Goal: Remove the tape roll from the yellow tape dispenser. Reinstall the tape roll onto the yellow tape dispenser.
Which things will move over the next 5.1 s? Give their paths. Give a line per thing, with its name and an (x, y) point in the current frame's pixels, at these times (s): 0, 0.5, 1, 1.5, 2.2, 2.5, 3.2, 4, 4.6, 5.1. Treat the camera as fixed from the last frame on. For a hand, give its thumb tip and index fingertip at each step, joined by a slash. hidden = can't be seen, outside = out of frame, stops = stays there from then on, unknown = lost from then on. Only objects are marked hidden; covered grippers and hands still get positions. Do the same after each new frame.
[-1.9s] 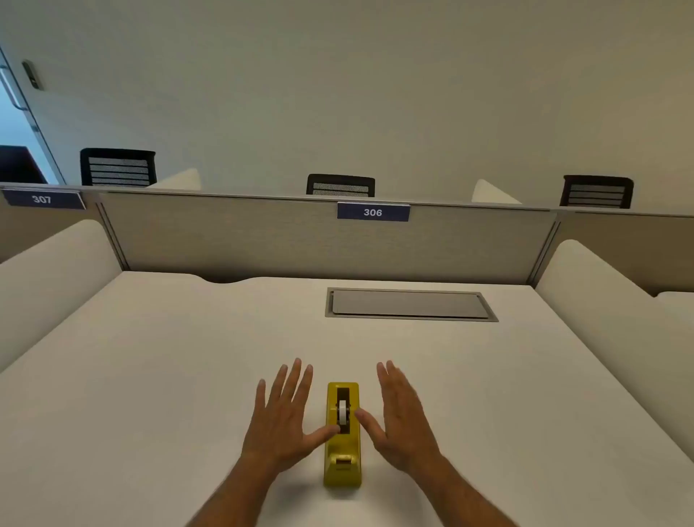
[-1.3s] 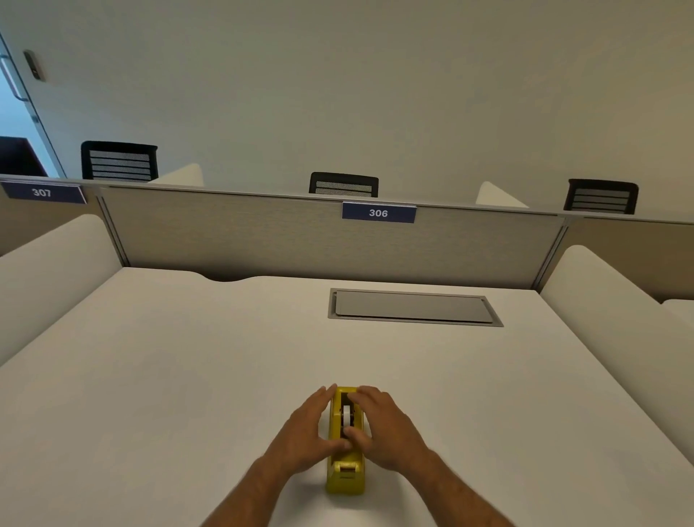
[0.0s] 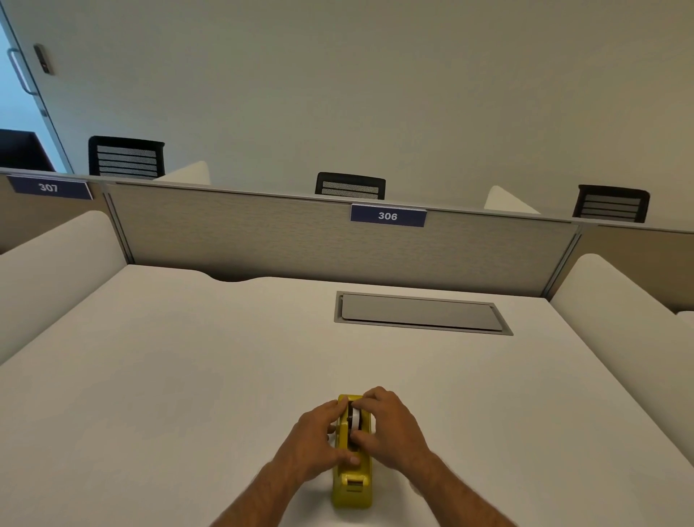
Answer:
small white tape roll: (356, 419) (355, 418) (361, 415) (358, 412) (365, 411) (366, 414) (367, 415) (411, 438) (411, 439) hidden
clear yellowish tape roll: hidden hidden (420, 481) (420, 481) (420, 481) (420, 481) (420, 481) (420, 481) (420, 479) (403, 443)
black tape spindle: (352, 419) (352, 418) (356, 415) (361, 414) (366, 412) (367, 415) (353, 411) stops
left hand: (363, 461)/(345, 394) (363, 459)/(345, 396) (356, 427)/(344, 387) (348, 410)/(360, 398) (361, 411)/(368, 399) (363, 427)/(370, 401) (370, 422)/(368, 396) (361, 420)/(363, 398) stops
right hand: (348, 428)/(350, 400) (349, 429)/(349, 400) (353, 424)/(353, 395) (351, 429)/(355, 398) (365, 415)/(363, 394) (367, 415)/(364, 400) (368, 411)/(364, 400) (421, 438)/(420, 437) (397, 471)/(424, 454) (392, 427)/(401, 429)

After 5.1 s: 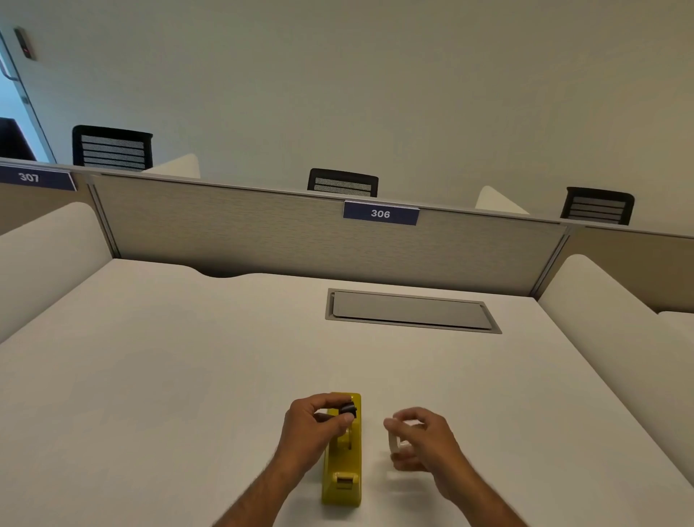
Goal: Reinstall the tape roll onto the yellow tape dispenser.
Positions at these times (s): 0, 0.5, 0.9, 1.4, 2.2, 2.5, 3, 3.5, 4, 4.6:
clear yellowish tape roll: (394, 441) (382, 416) (378, 413) (372, 410) (368, 411) (369, 412) (367, 414) (368, 413) (366, 411) (358, 407)
black tape spindle: (347, 410) (348, 408) (352, 411) (356, 409) (359, 414) (360, 414) (361, 416) (361, 412) stops
left hand: (352, 417)/(351, 399) (355, 416)/(353, 398) (358, 417)/(355, 398) (362, 418)/(358, 398) (356, 419)/(359, 398) (355, 419)/(358, 398) (358, 423)/(359, 401) (358, 416)/(360, 396) (359, 411)/(362, 393) (360, 409)/(353, 381)
right hand: (382, 425)/(391, 426) (372, 430)/(375, 403) (368, 428)/(372, 396) (363, 422)/(368, 396) (362, 426)/(367, 394) (364, 415)/(363, 402) (366, 413)/(363, 397) (368, 412)/(364, 392) (361, 417)/(364, 394) (365, 401)/(361, 390)

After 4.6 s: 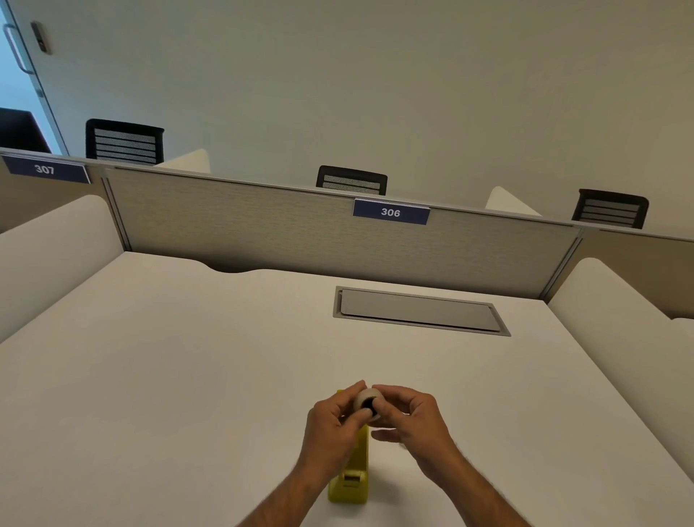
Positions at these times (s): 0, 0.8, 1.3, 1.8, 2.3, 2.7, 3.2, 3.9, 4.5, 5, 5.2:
clear yellowish tape roll: (369, 405) (358, 402) (353, 407) (356, 411) (352, 413) (353, 413) (352, 415) (352, 420) stops
black tape spindle: (370, 407) (360, 408) (354, 409) (354, 412) (352, 414) (353, 415) (351, 418) stops
left hand: (368, 408)/(362, 379) (363, 411)/(368, 393) (347, 412)/(354, 396) (350, 417)/(342, 376) (354, 420)/(332, 370) (358, 419)/(328, 365) (358, 420)/(330, 366) (351, 429)/(352, 394) (364, 431)/(354, 397) stops
right hand: (374, 400)/(370, 388) (350, 410)/(358, 395) (346, 415)/(355, 388) (347, 422)/(356, 401) (346, 420)/(353, 400) (345, 420)/(352, 399) (346, 419)/(354, 396) (347, 428)/(343, 409) (349, 422)/(347, 419) (351, 420)/(348, 414) (351, 424)/(347, 408)

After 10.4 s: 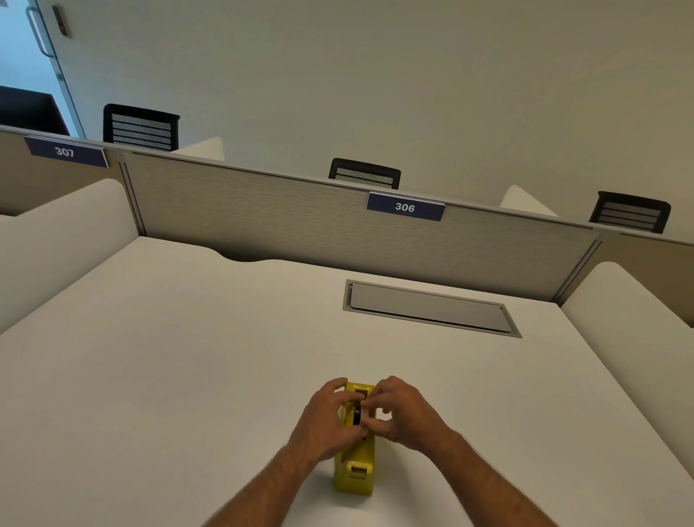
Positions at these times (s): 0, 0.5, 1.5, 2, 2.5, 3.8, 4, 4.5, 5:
left hand: (372, 427)/(363, 391) (370, 430)/(361, 390) (371, 427)/(361, 392) (372, 427)/(362, 394) (371, 428)/(361, 393) (361, 433)/(351, 378) (360, 433)/(348, 378) (371, 429)/(353, 380) (365, 407)/(365, 385)
right hand: (361, 416)/(357, 405) (360, 424)/(358, 400) (361, 418)/(365, 414) (365, 422)/(365, 413) (363, 425)/(366, 419) (357, 431)/(356, 394) (356, 422)/(355, 388) (359, 417)/(355, 388) (357, 406)/(364, 390)

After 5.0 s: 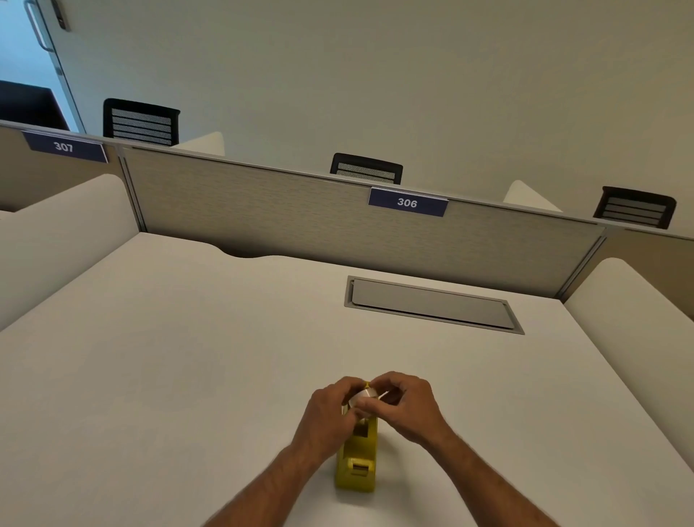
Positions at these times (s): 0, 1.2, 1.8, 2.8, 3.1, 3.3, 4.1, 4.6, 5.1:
clear yellowish tape roll: (363, 400) (360, 401) (361, 404) (360, 406) (361, 409) (360, 413) stops
black tape spindle: hidden (365, 400) (364, 404) (362, 406) (361, 409) stops
left hand: (367, 405)/(366, 383) (360, 396)/(356, 366) (355, 403)/(356, 370) (360, 411)/(350, 364) (361, 411)/(350, 364) (359, 414)/(353, 369) (370, 427)/(363, 387) (369, 428)/(364, 391) (370, 429)/(366, 397)
right hand: (359, 404)/(365, 387) (370, 404)/(366, 393) (365, 413)/(363, 397) (361, 408)/(360, 393) (363, 409)/(359, 400) (365, 412)/(360, 403) (357, 417)/(357, 397) (362, 413)/(357, 405) (362, 404)/(362, 398)

